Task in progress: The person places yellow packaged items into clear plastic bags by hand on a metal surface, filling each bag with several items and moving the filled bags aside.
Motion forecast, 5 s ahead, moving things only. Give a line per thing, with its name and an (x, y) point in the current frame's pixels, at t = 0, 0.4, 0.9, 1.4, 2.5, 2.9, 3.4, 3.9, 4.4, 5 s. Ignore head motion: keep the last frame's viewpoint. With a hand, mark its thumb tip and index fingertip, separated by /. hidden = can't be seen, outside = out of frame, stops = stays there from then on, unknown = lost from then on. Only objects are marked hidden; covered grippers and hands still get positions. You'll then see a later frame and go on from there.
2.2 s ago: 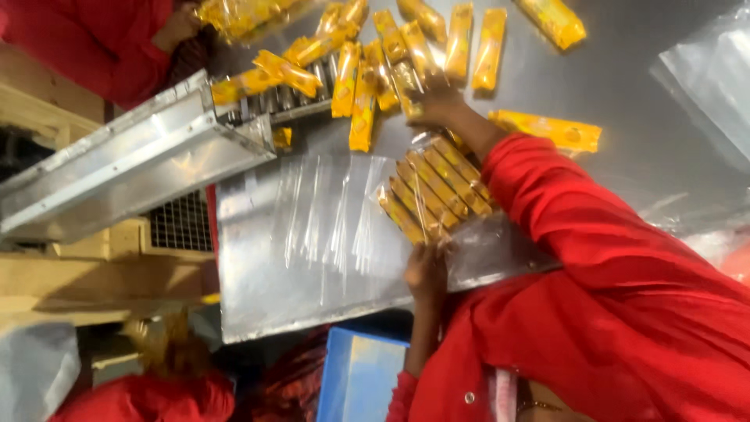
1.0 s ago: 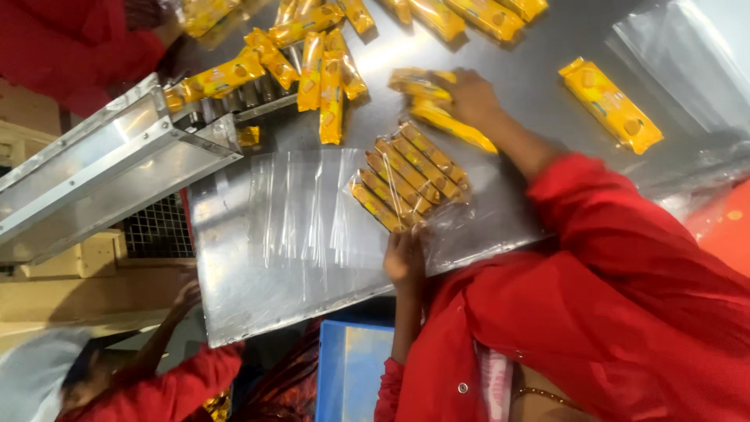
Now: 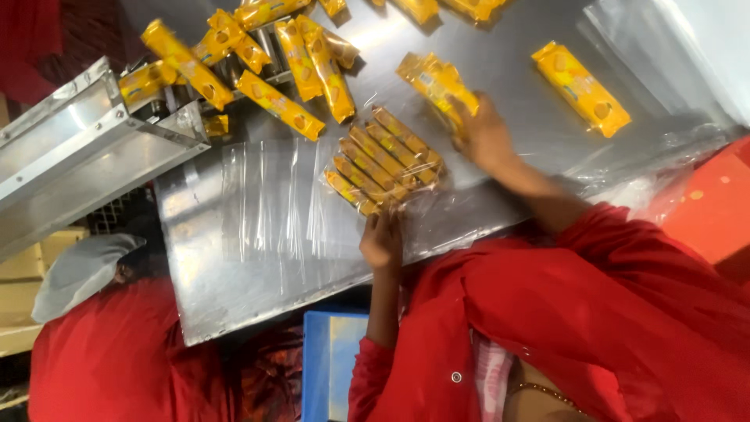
clear plastic bag of yellow packets: (384, 166) (374, 163) (375, 159) (385, 174) (386, 173) (392, 171) (390, 159) (392, 163) (388, 169) (382, 198)
bunch of yellow packets: (441, 91) (473, 98) (478, 128) (454, 194) (417, 205) (422, 207) (430, 206) (426, 206) (418, 205) (430, 226)
bunch of yellow packets: hidden hidden hidden hidden hidden outside outside outside (464, 38) (506, 162)
yellow packet: (581, 89) (581, 89) (581, 89) (581, 89) (581, 89) outside outside outside hidden hidden
left hand: (394, 214)/(391, 206) (376, 202)/(376, 195) (396, 210)/(395, 193) (447, 208)/(448, 203) (430, 223)/(429, 208) (427, 225)/(427, 219) (432, 229)/(435, 219) (429, 227)/(430, 218) (434, 227)/(427, 212) (424, 199)/(420, 194)
right hand: (455, 138)/(452, 96) (488, 126)/(509, 80) (521, 144)/(490, 116) (482, 235)/(472, 206) (516, 143)/(511, 136) (493, 10)/outside outside (438, 36)/outside (466, 88)/(475, 35) (538, 198)/(521, 154)

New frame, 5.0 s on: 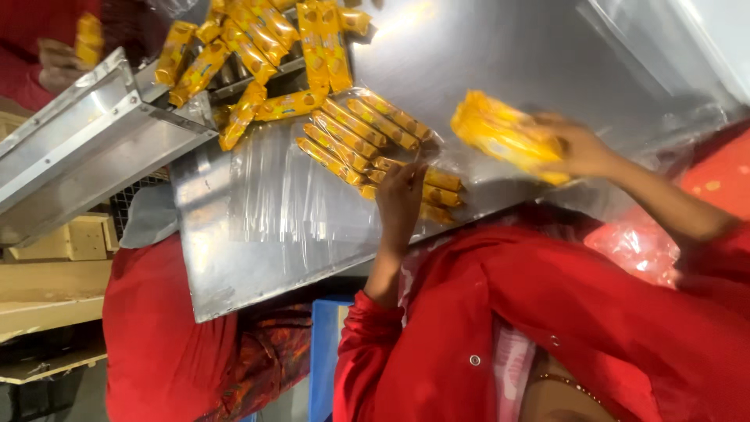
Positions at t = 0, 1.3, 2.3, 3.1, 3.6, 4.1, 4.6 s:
clear plastic bag of yellow packets: (381, 155) (384, 154) (408, 101) outside outside outside hidden
clear plastic bag: hidden hidden hidden (360, 167) (365, 167) (394, 154) (381, 157)
bunch of yellow packets: (428, 190) (389, 183) (442, 135) hidden hidden hidden hidden
bunch of yellow packets: (506, 135) (449, 155) (446, 75) hidden hidden hidden hidden
left hand: (424, 166)/(421, 163) (445, 183)/(437, 155) (466, 194)/(448, 166) (390, 172)/(381, 151) (400, 169)/(388, 147) (403, 174)/(398, 169) (408, 163)/(401, 158)
right hand: (537, 171)/(521, 127) (464, 185)/(460, 153) (487, 41)/(482, 41) outside (405, 144)/(401, 148) (422, 134)/(423, 145) (413, 158)/(411, 146)

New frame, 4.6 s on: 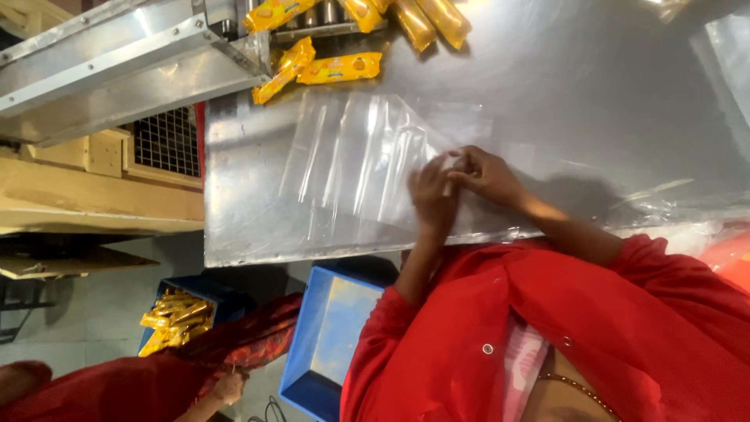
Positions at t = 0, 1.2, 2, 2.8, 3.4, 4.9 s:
clear plastic bag: (428, 158) (491, 172) (410, 180) (411, 185) (389, 188) (372, 160)
left hand: (455, 172)/(448, 165) (492, 199)/(480, 184) (363, 193)/(370, 192) (391, 211)/(388, 210) (391, 222)/(387, 221) (377, 199)/(375, 199)
right hand: (460, 168)/(460, 155) (511, 173)/(508, 167) (468, 228)/(475, 216) (333, 86)/(331, 80) (284, 41)/outside (553, 58)/(547, 9)

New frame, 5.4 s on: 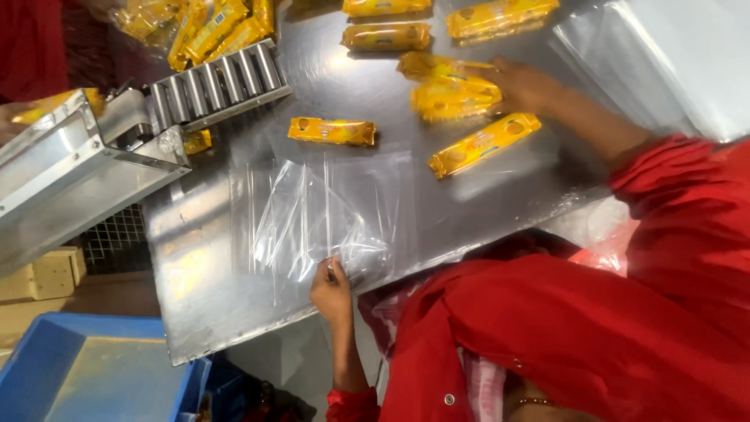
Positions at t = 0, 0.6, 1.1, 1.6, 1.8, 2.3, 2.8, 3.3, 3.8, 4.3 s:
clear plastic bag: (322, 225) (350, 225) (400, 222) (345, 204) (302, 226) (312, 219) (354, 220) (356, 230) (346, 233) (341, 227)
bunch of yellow packets: (451, 88) (477, 71) (442, 231) (370, 200) (318, 218) (312, 210) (342, 207) (334, 214) (325, 221) (321, 214)
bunch of yellow packets: hidden hidden hidden hidden hidden hidden hidden (341, 71) (415, 9) (483, 26)
left hand: (336, 259)/(331, 258) (351, 231)/(351, 228) (372, 221)/(376, 212) (402, 257)/(398, 235) (400, 279)/(393, 260) (337, 296)/(341, 288) (367, 279)/(358, 261) (363, 286)/(359, 267) (350, 278)/(352, 270) (344, 273)/(346, 262)
right hand: (489, 119)/(465, 69) (490, 115)/(480, 59) (467, 251)/(433, 216) (399, 238)/(392, 221) (363, 248)/(357, 198) (347, 235)/(331, 199) (400, 276)/(391, 273) (354, 88)/(359, 86) (458, 26)/outside (503, 59)/outside

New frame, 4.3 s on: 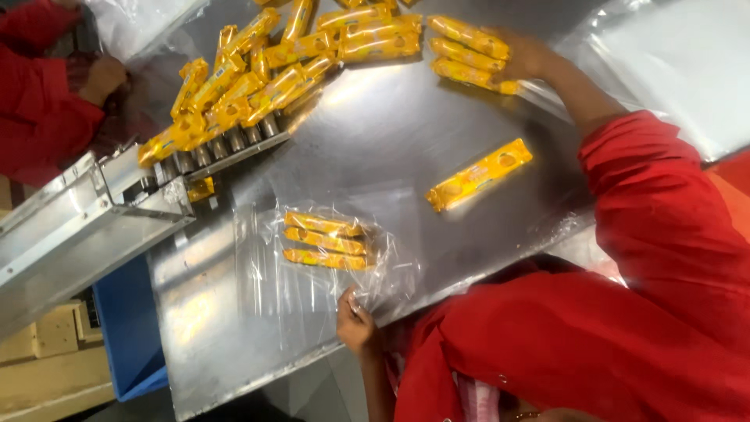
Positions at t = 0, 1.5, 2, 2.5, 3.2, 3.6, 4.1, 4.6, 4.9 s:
clear plastic bag: (346, 252) (348, 265) (341, 268) (328, 258) (345, 265) (343, 259) (346, 253) (347, 255) (339, 247)
bunch of yellow packets: (326, 240) (321, 251) (318, 249) (319, 232) (336, 239) (322, 229) (325, 224) (329, 226) (319, 218)
bunch of yellow packets: (471, 54) (400, 268) (344, 290) (307, 281) (317, 286) (307, 273) (306, 268) (312, 270) (299, 261)
bunch of yellow packets: hidden hidden hidden hidden (333, 112) (384, 123) (377, 106) (390, 83) (442, 101)
left hand: (350, 297)/(352, 286) (404, 259)/(398, 245) (417, 294)/(415, 284) (393, 303)/(387, 291) (379, 302)/(372, 294) (371, 292)/(369, 288) (370, 284)/(369, 283) (371, 285)/(370, 280) (361, 276)/(358, 271)
right hand: (493, 83)/(486, 28) (430, 287)/(413, 255) (384, 289)/(366, 265) (387, 310)/(362, 304) (328, 105)/(331, 103) (398, 175)/(384, 157) (376, 119)/(383, 92) (421, 118)/(411, 83) (449, 135)/(460, 92)

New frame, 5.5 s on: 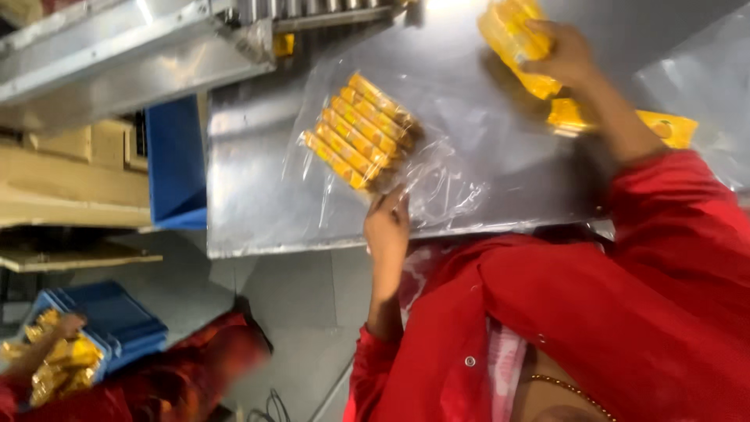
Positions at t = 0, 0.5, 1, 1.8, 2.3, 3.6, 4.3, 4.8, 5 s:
clear plastic bag: (389, 150) (373, 153) (385, 160) (376, 177) (375, 163) (385, 158) (378, 146) (368, 152) (361, 150)
bunch of yellow packets: (377, 111) (363, 118) (369, 116) (356, 135) (355, 122) (365, 120) (363, 105) (355, 120) (346, 118)
bunch of yellow packets: (347, 152) (337, 159) (339, 155) (324, 170) (326, 158) (333, 157) (331, 144) (327, 159) (318, 157)
bunch of yellow packets: (519, 45) (471, 196) (420, 195) (406, 213) (407, 198) (414, 194) (416, 184) (385, 183) (376, 181)
bunch of yellow packets: hidden hidden hidden outside outside (555, 22) (529, 110) (464, 174) (454, 165)
left hand: (403, 198)/(400, 186) (439, 209)/(439, 194) (418, 217)/(417, 205) (413, 213)/(411, 206) (412, 216)/(413, 207) (414, 210)/(414, 200) (429, 191)/(424, 179) (437, 192)/(435, 182) (442, 191)/(443, 175)
right hand: (525, 72)/(531, 27) (494, 222)/(471, 194) (547, 172)/(535, 147) outside outside (559, 62)/(586, 14) (563, 149)/(543, 106) (488, 203)/(462, 180) (478, 179)/(461, 158)

